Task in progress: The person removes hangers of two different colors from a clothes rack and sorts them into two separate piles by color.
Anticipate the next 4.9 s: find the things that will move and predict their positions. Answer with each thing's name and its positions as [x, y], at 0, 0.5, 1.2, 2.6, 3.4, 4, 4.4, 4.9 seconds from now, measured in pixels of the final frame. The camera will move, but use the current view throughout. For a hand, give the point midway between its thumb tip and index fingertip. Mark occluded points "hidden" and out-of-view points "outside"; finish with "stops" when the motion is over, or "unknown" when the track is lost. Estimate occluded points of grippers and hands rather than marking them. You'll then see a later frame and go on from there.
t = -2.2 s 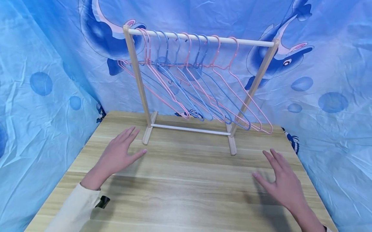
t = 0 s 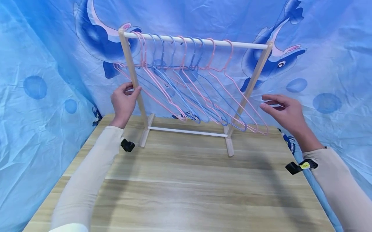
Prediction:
pink wire hanger: [228, 93] [228, 93] [228, 94] [240, 88] [264, 103] [275, 124] [275, 136] [271, 154]
right hand: [260, 101] [248, 97] [239, 94] [260, 84] [289, 103] [302, 125] [303, 139] [299, 159]

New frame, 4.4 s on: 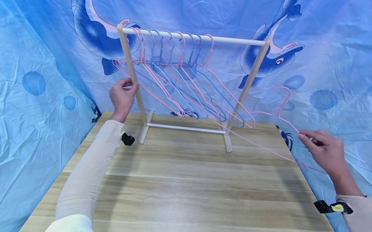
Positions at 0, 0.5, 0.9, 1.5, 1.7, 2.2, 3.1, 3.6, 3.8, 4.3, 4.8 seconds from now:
pink wire hanger: [273, 133] [268, 150] [265, 162] [264, 160] [263, 160] [259, 161] [252, 165] [250, 166] stops
right hand: [300, 136] [295, 155] [292, 165] [288, 161] [286, 161] [281, 160] [271, 164] [268, 164] [268, 164] [271, 157] [275, 130]

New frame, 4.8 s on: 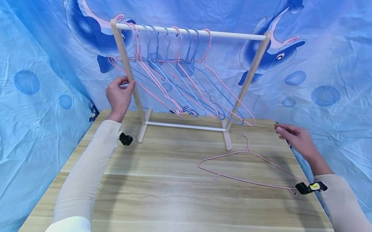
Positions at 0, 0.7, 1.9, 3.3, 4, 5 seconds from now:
pink wire hanger: [210, 84] [210, 84] [210, 85] [223, 76] [244, 87] [262, 116]
right hand: [276, 128] [254, 97] [224, 88] [247, 79] [272, 97] [292, 126]

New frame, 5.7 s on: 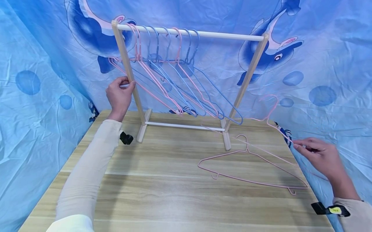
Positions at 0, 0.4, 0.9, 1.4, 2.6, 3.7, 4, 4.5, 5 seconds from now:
pink wire hanger: [264, 135] [263, 145] [259, 157] [257, 157] [251, 161] stops
right hand: [294, 146] [295, 157] [290, 164] [286, 163] [273, 161] [273, 159] [274, 145] [265, 112] [239, 89]

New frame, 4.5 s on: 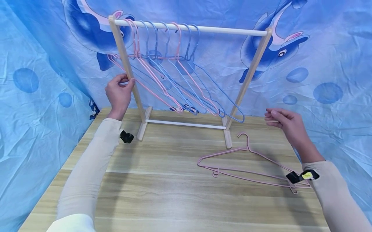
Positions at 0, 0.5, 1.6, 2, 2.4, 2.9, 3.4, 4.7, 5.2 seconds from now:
blue wire hanger: [198, 81] [198, 81] [199, 81] [198, 78] [203, 75] [217, 71] [230, 81] [223, 120] [208, 130]
right hand: [268, 111] [241, 87] [209, 80] [212, 77] [221, 71] [237, 69] [253, 79] [244, 116] [227, 126]

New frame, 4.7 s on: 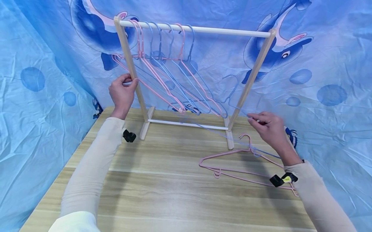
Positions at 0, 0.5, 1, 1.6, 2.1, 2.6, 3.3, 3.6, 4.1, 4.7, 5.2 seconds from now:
blue wire hanger: [226, 121] [210, 131] [190, 140] [166, 148] [150, 155] [147, 157] [147, 159] [147, 160] stops
right hand: [247, 117] [230, 126] [209, 136] [184, 142] [167, 148] [163, 150] [163, 151] [162, 152] [161, 154] [163, 153] [185, 150]

